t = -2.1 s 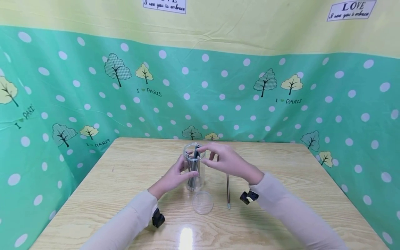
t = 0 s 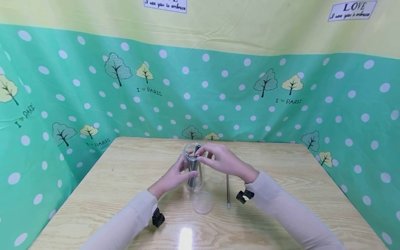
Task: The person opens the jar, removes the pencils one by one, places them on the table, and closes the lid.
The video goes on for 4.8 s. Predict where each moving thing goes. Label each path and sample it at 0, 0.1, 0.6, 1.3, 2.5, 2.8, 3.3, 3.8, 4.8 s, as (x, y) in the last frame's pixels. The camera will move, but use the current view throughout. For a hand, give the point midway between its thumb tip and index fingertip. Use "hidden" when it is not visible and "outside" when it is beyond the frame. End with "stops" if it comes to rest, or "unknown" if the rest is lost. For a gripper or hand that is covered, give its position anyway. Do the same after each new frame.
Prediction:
yellow pencil: (194, 169) (194, 169) (195, 164) (201, 157) (213, 139) (219, 134) (225, 141) (231, 151) (234, 169)
right hand: (195, 159) (195, 158) (199, 147) (206, 135) (225, 117) (232, 113) (232, 117) (232, 120) (230, 138)

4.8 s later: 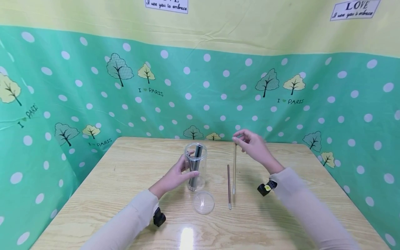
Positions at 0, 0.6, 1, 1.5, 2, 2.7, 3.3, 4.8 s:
yellow pencil: (235, 169) (235, 181) (234, 185) (234, 186) stops
right hand: (231, 138) (231, 152) (231, 158) (231, 163) (229, 165) (227, 167) (227, 166) (229, 159)

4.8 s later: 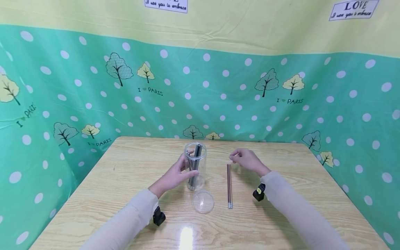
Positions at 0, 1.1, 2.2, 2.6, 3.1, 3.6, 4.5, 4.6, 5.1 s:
green pencil: hidden hidden hidden (195, 167) (196, 164) (196, 162) (198, 154) (199, 153) (202, 147)
right hand: (228, 158) (210, 144) (192, 146) (193, 146) (193, 144) (194, 141) (200, 131) (200, 130) (206, 123)

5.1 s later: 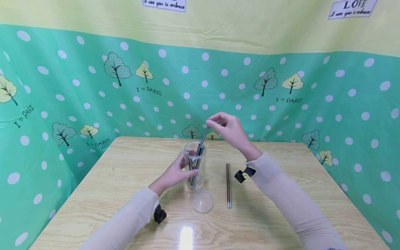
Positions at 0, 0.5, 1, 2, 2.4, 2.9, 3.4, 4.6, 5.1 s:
green pencil: (201, 147) (207, 135) (214, 129) (233, 130) (236, 136) (237, 144) (237, 156) (235, 182) (235, 184)
right hand: (205, 122) (214, 113) (227, 105) (244, 105) (246, 108) (243, 117) (239, 128) (233, 156) (233, 161)

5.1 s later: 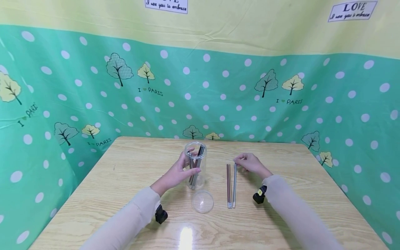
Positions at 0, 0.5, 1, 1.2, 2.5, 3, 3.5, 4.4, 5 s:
right hand: (234, 162) (232, 165) (231, 166) (231, 166) (229, 165) (229, 165) (233, 162) (230, 152) (219, 148)

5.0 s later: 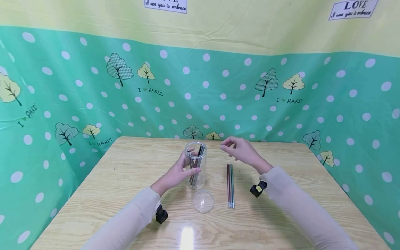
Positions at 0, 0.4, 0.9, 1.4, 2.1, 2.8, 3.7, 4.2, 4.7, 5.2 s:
black pencil: hidden hidden hidden hidden hidden (193, 171) (192, 169) (194, 164) (197, 157) (201, 151)
right hand: (219, 147) (212, 146) (201, 150) (190, 154) (187, 157) (189, 157) (188, 156) (193, 146) (201, 136) (209, 129)

